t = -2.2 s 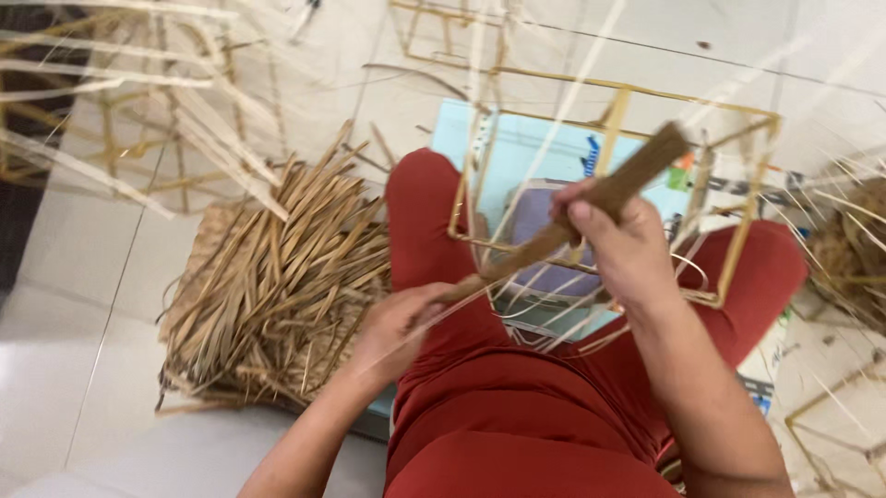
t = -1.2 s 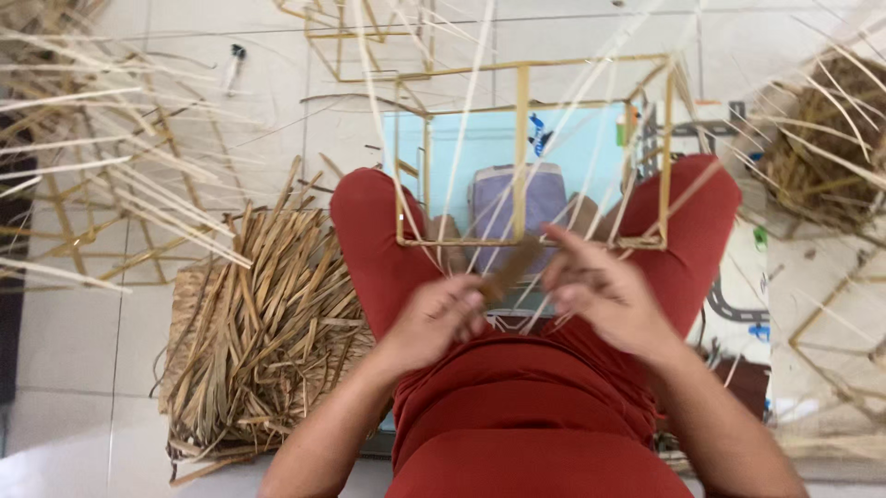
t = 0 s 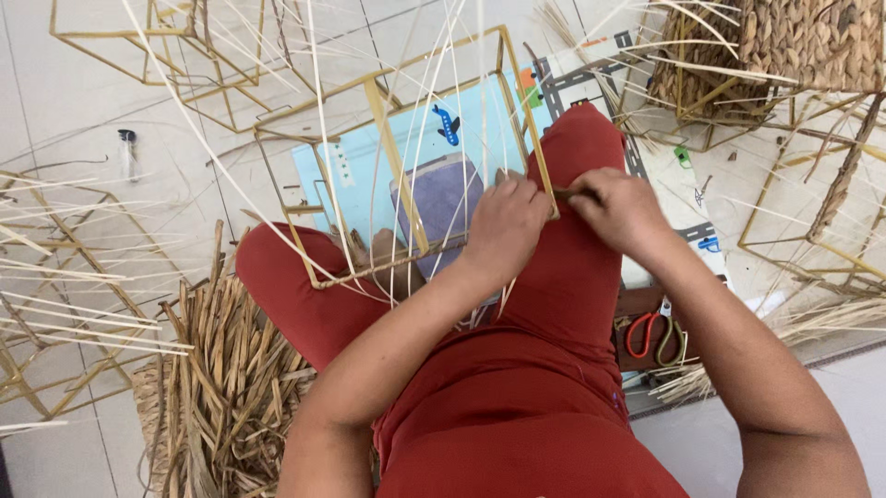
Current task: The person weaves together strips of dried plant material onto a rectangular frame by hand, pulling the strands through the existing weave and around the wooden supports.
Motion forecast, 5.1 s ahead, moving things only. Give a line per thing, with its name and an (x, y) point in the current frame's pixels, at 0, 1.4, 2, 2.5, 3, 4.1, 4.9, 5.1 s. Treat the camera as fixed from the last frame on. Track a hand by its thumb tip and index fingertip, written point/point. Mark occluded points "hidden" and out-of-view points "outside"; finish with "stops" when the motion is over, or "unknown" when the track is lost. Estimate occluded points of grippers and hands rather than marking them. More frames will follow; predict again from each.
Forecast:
gold rectangular basket frame with white spokes: (401, 163) (396, 155) (404, 173) (389, 204) (389, 170) (393, 164) stops
pale tan dried plant strip: (562, 194) (515, 225) (544, 247) (501, 256) (473, 209) (426, 273) (425, 247) (399, 256)
left hand: (541, 216)/(540, 212) (472, 242)/(472, 238) (475, 277)/(480, 267) (524, 240)/(526, 223) (442, 233)/(443, 182) (319, 315)/(303, 320) (518, 261)/(504, 245) (497, 221)/(487, 209)
right hand: (574, 196)/(575, 185) (561, 209)/(555, 201) (543, 236)/(535, 224) (527, 249)/(531, 240) (517, 217)/(521, 209) (523, 200)/(513, 199) (519, 193)/(519, 197) (517, 190)/(511, 187)

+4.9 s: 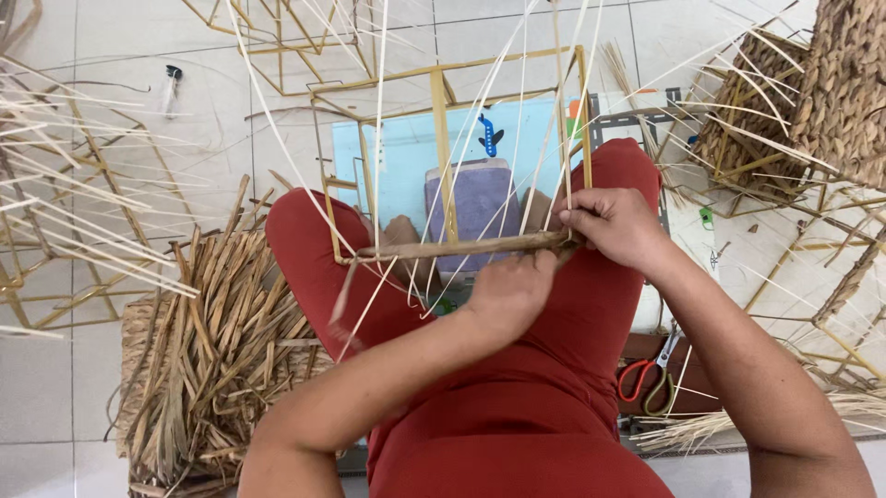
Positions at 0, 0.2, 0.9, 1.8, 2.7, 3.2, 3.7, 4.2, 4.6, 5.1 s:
pale tan dried plant strip: (450, 248) (423, 252) (498, 300) (478, 305) (460, 315) (460, 315) (532, 266) (537, 265) (431, 235) (489, 217)
golden brown dried plant strip: hidden hidden hidden hidden (303, 277) (452, 231) (403, 274) (407, 286) (521, 252) (484, 265)
left hand: (550, 281)/(539, 262) (535, 237)/(527, 224) (548, 226)/(547, 218) (229, 224)/(230, 229) (328, 335)/(322, 327) (362, 296)/(379, 286) (525, 248)/(527, 241) (532, 251)/(528, 243) (510, 245)/(511, 233) (493, 234)/(484, 223)
right hand: (563, 214)/(561, 217) (562, 210)/(556, 206) (558, 247)/(560, 232) (540, 217)/(537, 210) (473, 276)/(439, 274) (533, 186)/(532, 177) (566, 232)/(566, 213) (551, 244)/(547, 239) (545, 218)/(546, 223) (518, 238)/(525, 229)

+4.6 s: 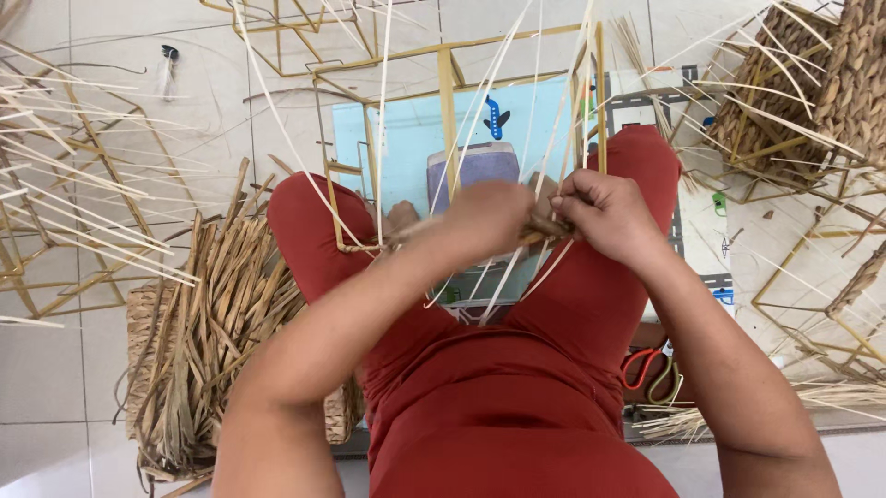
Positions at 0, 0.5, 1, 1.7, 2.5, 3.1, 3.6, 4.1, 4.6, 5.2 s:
pale tan dried plant strip: (440, 221) (499, 202) (450, 232) (387, 243) (322, 196) (500, 254) (472, 302) (466, 309) (463, 310) (454, 324)
golden brown dried plant strip: (533, 238) (495, 250) (484, 279) (523, 255) (442, 242) (425, 200) (435, 221) (374, 226) (449, 250) (416, 311)
left hand: (522, 230)/(523, 219) (505, 218)/(496, 207) (537, 195)/(534, 200) (498, 255)/(500, 231) (364, 256)/(356, 247) (469, 276)/(479, 264) (525, 207)/(521, 206) (493, 214)/(496, 204) (418, 275)/(421, 254) (315, 399)/(313, 383)
right hand: (558, 203)/(559, 208) (530, 223)/(537, 214) (555, 237)/(564, 230) (540, 212)/(532, 204) (525, 247)/(517, 227) (519, 234)/(532, 228) (533, 240)/(543, 228) (516, 239)/(512, 228) (512, 216)/(516, 218) (514, 211)/(516, 212)

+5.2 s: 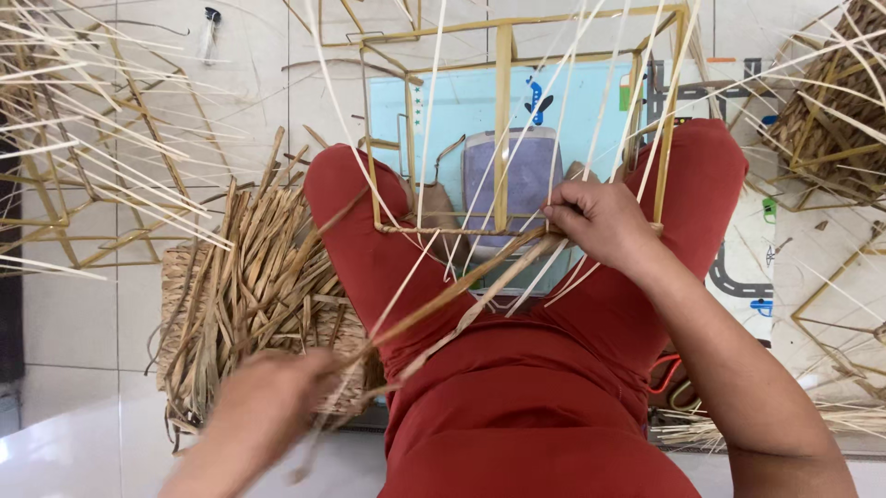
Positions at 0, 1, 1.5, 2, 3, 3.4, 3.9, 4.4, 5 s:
pale tan dried plant strip: (468, 318) (489, 228) (474, 193) (460, 212) (377, 248) (371, 261) (379, 257) (385, 231) (363, 254)
golden brown dried plant strip: (436, 302) (498, 240) (344, 275) (365, 273) (384, 221) (372, 223) (414, 169) (483, 167) (490, 241)
left hand: (326, 378)/(325, 361) (487, 234)/(472, 235) (529, 202)/(543, 184) (480, 230)/(484, 228) (477, 226)/(475, 217) (473, 227)/(465, 219) (488, 233)/(496, 220) (504, 182)/(527, 131) (491, 204)/(479, 206)
right hand: (547, 211)/(548, 213) (531, 218)/(550, 201) (536, 234)/(544, 224) (520, 223)/(526, 217) (521, 210)/(519, 207) (496, 231)/(510, 218) (516, 212)/(526, 202) (515, 214)/(515, 216) (510, 226)/(513, 221)

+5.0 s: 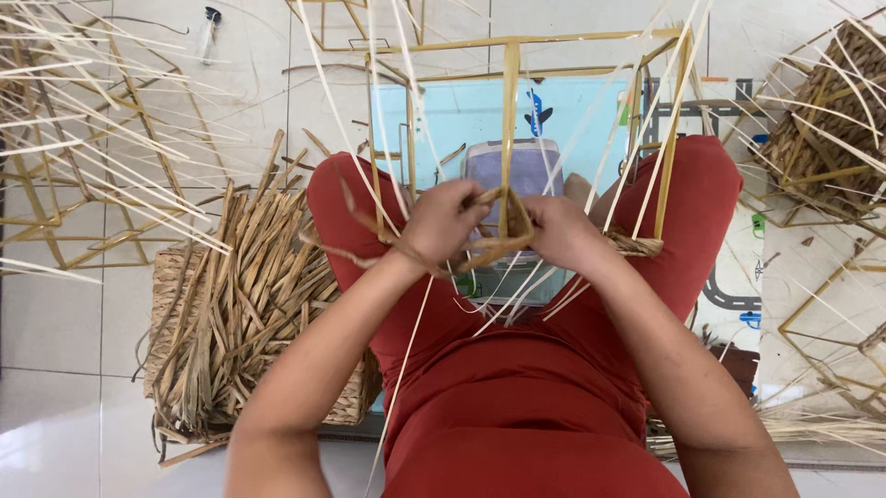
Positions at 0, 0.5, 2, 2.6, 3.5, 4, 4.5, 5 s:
pale tan dried plant strip: (365, 261) (372, 299) (380, 276) (441, 180) (373, 261) (364, 259) (447, 248) (434, 277)
golden brown dried plant strip: (491, 249) (528, 171) (373, 266) (386, 261) (488, 232) (485, 231) (389, 212) (411, 296)
left hand: (493, 212)/(480, 214) (480, 280)/(493, 270) (483, 251)/(482, 240) (487, 253)/(494, 242) (475, 249)/(468, 232) (461, 231)/(455, 223) (405, 268)/(406, 251) (448, 215)/(452, 207)
right hand: (511, 234)/(514, 230) (534, 184)/(541, 149) (532, 217)/(540, 216) (512, 227)/(516, 223) (515, 234)/(500, 225) (516, 224)/(526, 216) (482, 233)/(486, 226) (498, 243)/(492, 232)

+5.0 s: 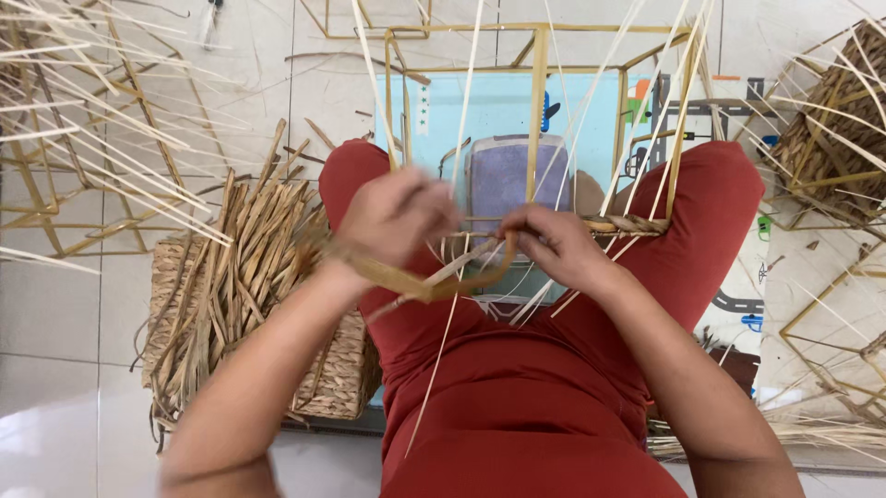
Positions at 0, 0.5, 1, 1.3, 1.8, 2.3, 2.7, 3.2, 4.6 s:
gold rectangular basket frame with white spokes: (534, 127) (530, 127) (536, 128) (538, 126) (536, 128) (540, 129) (528, 137) (522, 134) (501, 144)
pale tan dried plant strip: (446, 271) (445, 263) (462, 228) (461, 223) (411, 197) (408, 208) (363, 252) (432, 246) (346, 281)
golden brown dried plant strip: (422, 289) (326, 219) (371, 188) (373, 186) (378, 193) (458, 316) (415, 323) (447, 281) (353, 342)
left hand: (465, 209)/(468, 201) (443, 238)/(436, 214) (433, 224)/(434, 213) (437, 228)/(430, 222) (454, 258)/(454, 234) (443, 352)/(440, 329) (454, 220)/(461, 208) (424, 262)/(419, 256) (319, 289)/(320, 269)
right hand: (511, 240)/(505, 228) (490, 237)/(483, 229) (493, 210)/(486, 204) (478, 224)/(484, 203) (472, 218)/(479, 217) (465, 227)/(475, 221) (461, 240)/(460, 226) (466, 215)/(463, 217) (436, 263)/(412, 237)

